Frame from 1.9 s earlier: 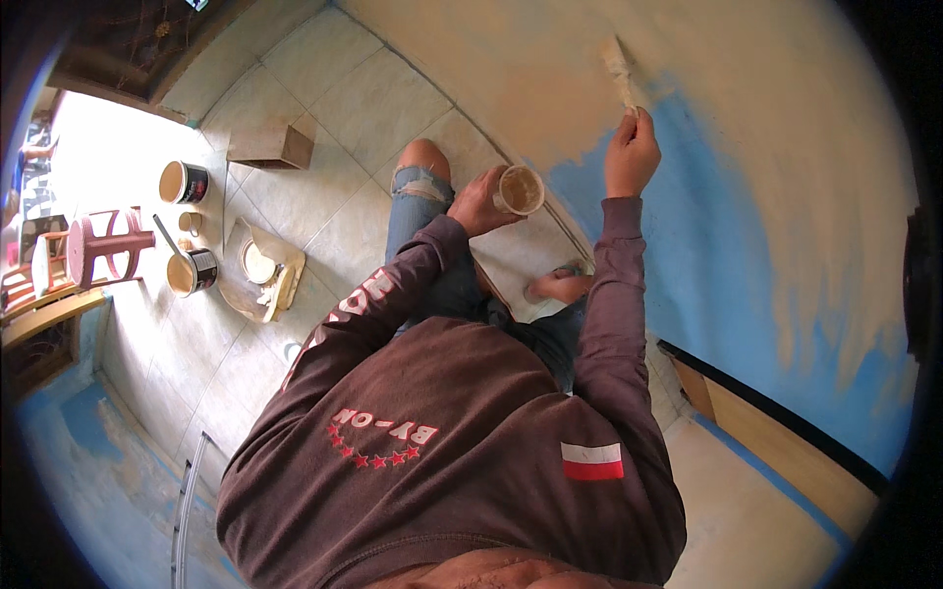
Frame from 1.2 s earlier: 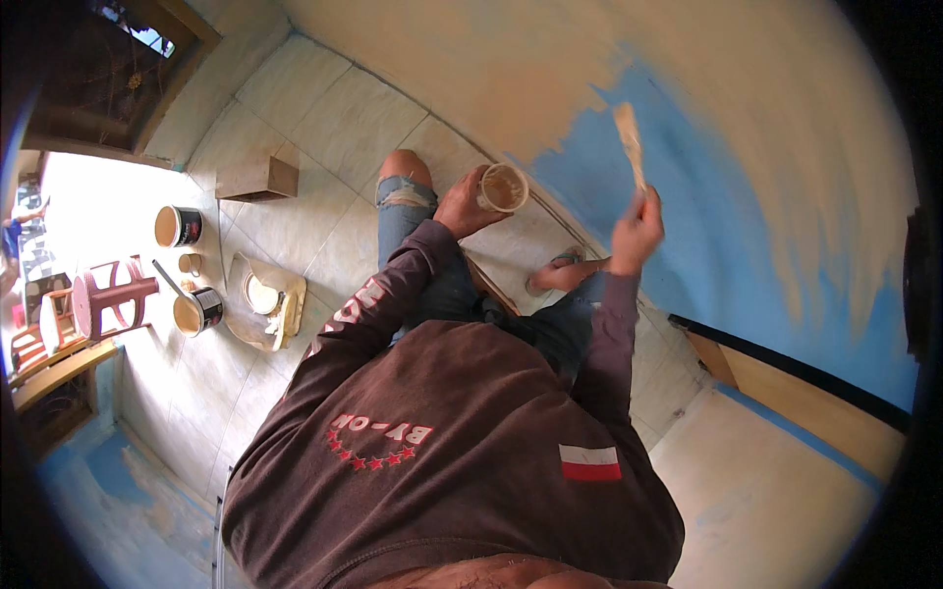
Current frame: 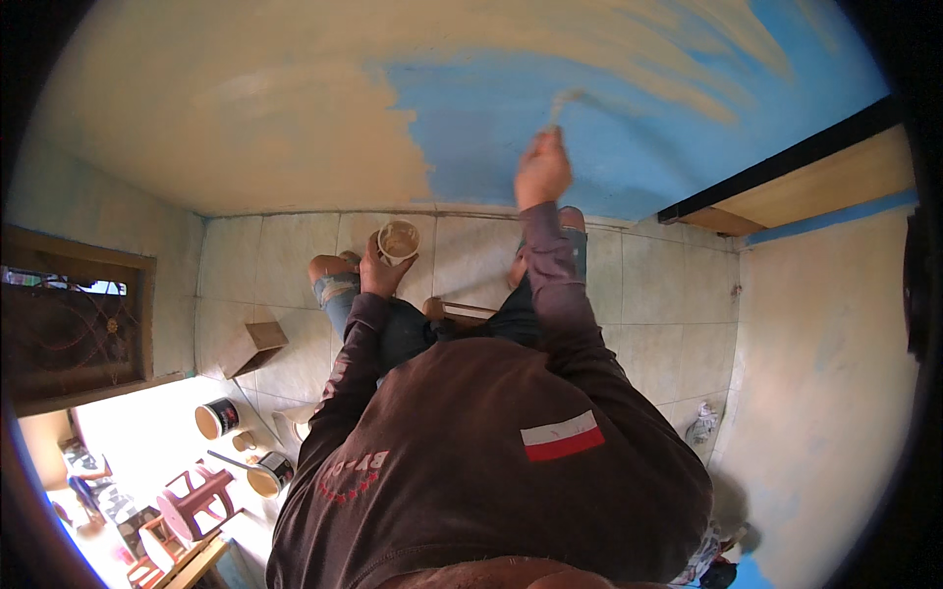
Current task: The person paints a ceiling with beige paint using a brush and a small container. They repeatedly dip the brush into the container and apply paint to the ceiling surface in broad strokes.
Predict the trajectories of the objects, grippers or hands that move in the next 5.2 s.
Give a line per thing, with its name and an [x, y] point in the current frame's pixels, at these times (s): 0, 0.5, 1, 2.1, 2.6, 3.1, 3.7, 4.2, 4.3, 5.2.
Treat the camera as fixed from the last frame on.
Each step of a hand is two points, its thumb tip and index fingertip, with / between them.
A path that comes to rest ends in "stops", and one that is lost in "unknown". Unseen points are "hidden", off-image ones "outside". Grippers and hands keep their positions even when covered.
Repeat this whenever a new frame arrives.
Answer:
paintbrush: [557, 113] [473, 97] [559, 171] [460, 229] [459, 225] [455, 210] [434, 218] [432, 218] [430, 215] [451, 82]
small plastic cup of beige paint: [398, 240] [392, 245] [409, 246] [444, 233] [442, 228] [418, 212] [397, 222] [391, 222] [388, 219] [356, 142]
left hand: [415, 255]/[382, 229] [410, 260]/[375, 234] [423, 265]/[391, 232] [446, 261]/[431, 206] [449, 256]/[429, 203] [437, 233]/[399, 197] [418, 239]/[379, 209] [411, 237]/[371, 211] [409, 232]/[368, 206] [381, 153]/[340, 136]
right hand: [542, 139]/[547, 132] [497, 125]/[498, 121] [587, 195]/[584, 193] [465, 233]/[472, 230] [465, 231]/[473, 228] [492, 202]/[492, 213] [475, 210]/[475, 222] [470, 213]/[471, 227] [470, 214]/[472, 228] [483, 103]/[487, 95]

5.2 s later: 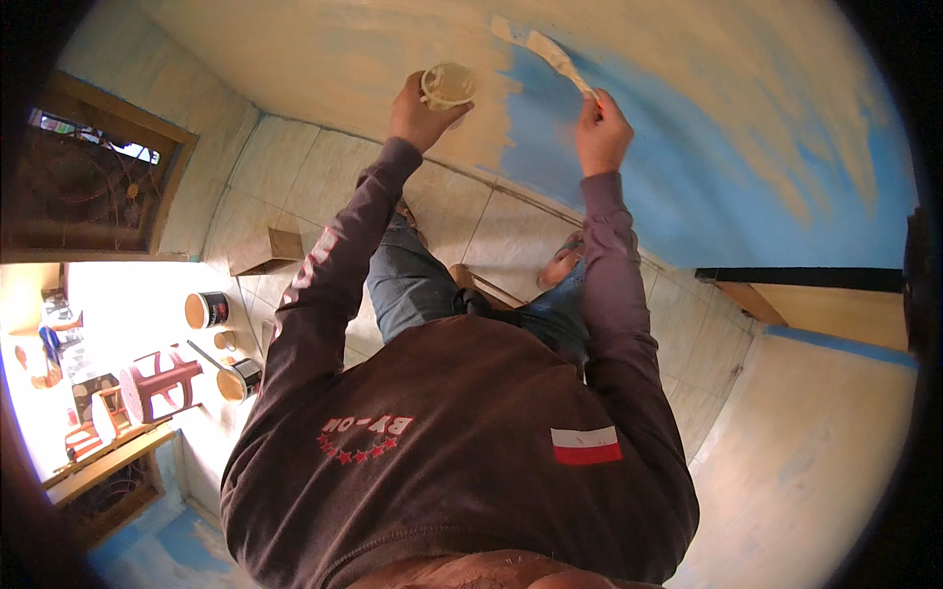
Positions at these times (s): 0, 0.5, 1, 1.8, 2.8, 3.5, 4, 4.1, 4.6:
paintbrush: [564, 65] [694, 158] [550, 78] [512, 51] [694, 156] [518, 44] [726, 180] [732, 187] [495, 65]
small plastic cup of beige paint: [446, 87] [424, 178] [414, 182] stops
left hand: [469, 107]/[432, 74] [433, 200]/[405, 161] [426, 201]/[394, 167] stops
right hand: [590, 97]/[595, 91] [702, 199]/[703, 194] [572, 126]/[561, 117] [534, 76]/[542, 68] [692, 191]/[699, 184] [533, 64]/[539, 62] [731, 207]/[735, 205] [734, 218]/[739, 216] [515, 89]/[519, 84]

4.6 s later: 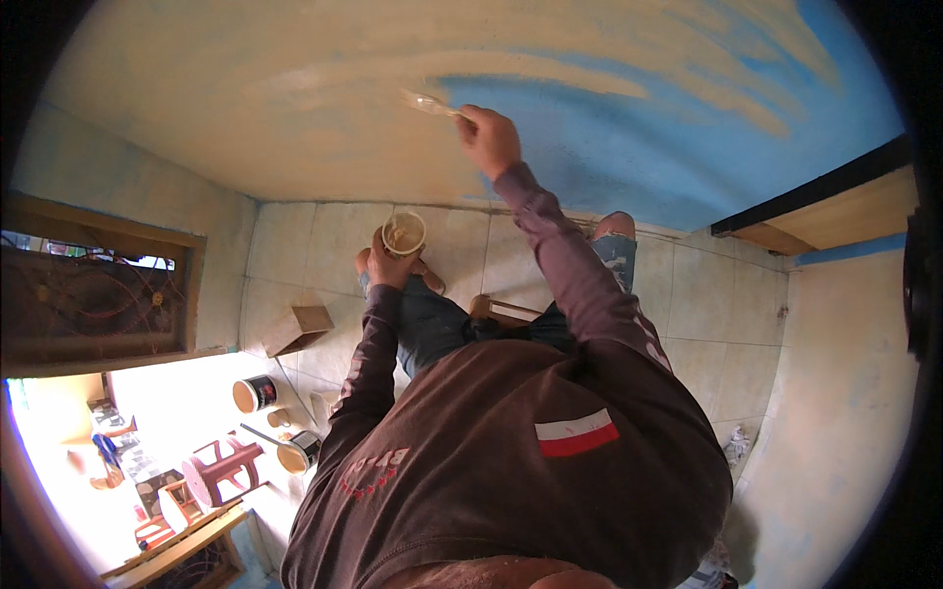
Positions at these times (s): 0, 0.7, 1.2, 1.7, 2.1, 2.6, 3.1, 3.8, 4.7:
paintbrush: [433, 106] [674, 140] [490, 97] [506, 68] [693, 117] [710, 132] [543, 83] [547, 74] [683, 116]
right hand: [459, 122]/[462, 115] [687, 165]/[693, 161] [520, 116]/[524, 113] [537, 84]/[543, 80] [711, 141]/[716, 138] [688, 155]/[700, 146] [539, 124]/[549, 108] [573, 94]/[577, 87] [664, 139]/[679, 131]

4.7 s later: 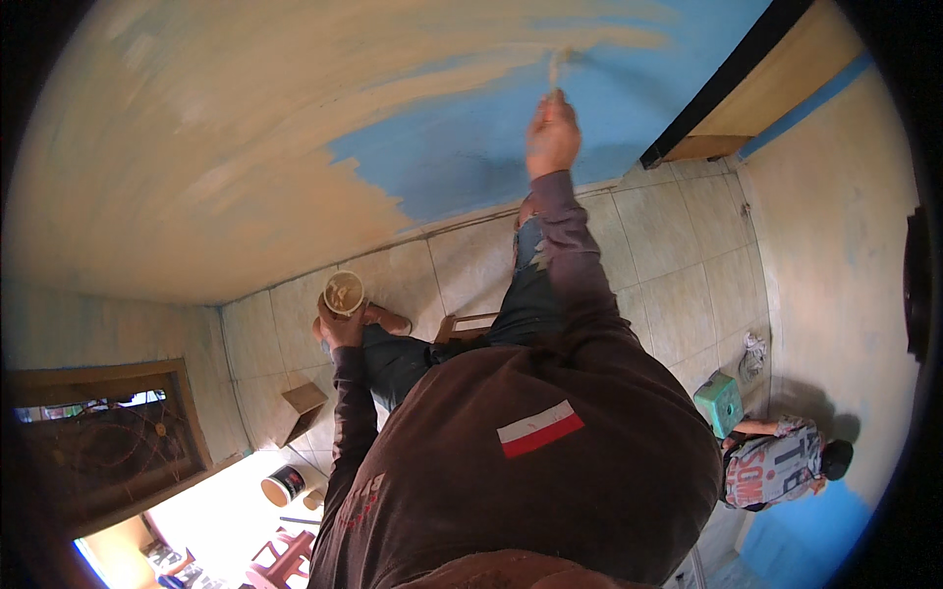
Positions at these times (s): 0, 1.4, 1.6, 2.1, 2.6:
paintbrush: [556, 74] [535, 105] [441, 138] [421, 114] [582, 110]
small plastic cup of beige paint: [343, 293] [364, 288] [378, 276] [375, 294] [389, 288]
left hand: [363, 301]/[325, 289] [385, 299]/[343, 284] [399, 291]/[354, 272] [396, 306]/[355, 292] [408, 302]/[368, 281]
right hand: [545, 104]/[557, 89] [567, 132]/[566, 123] [482, 155]/[479, 146] [454, 123]/[456, 115] [603, 136]/[601, 128]

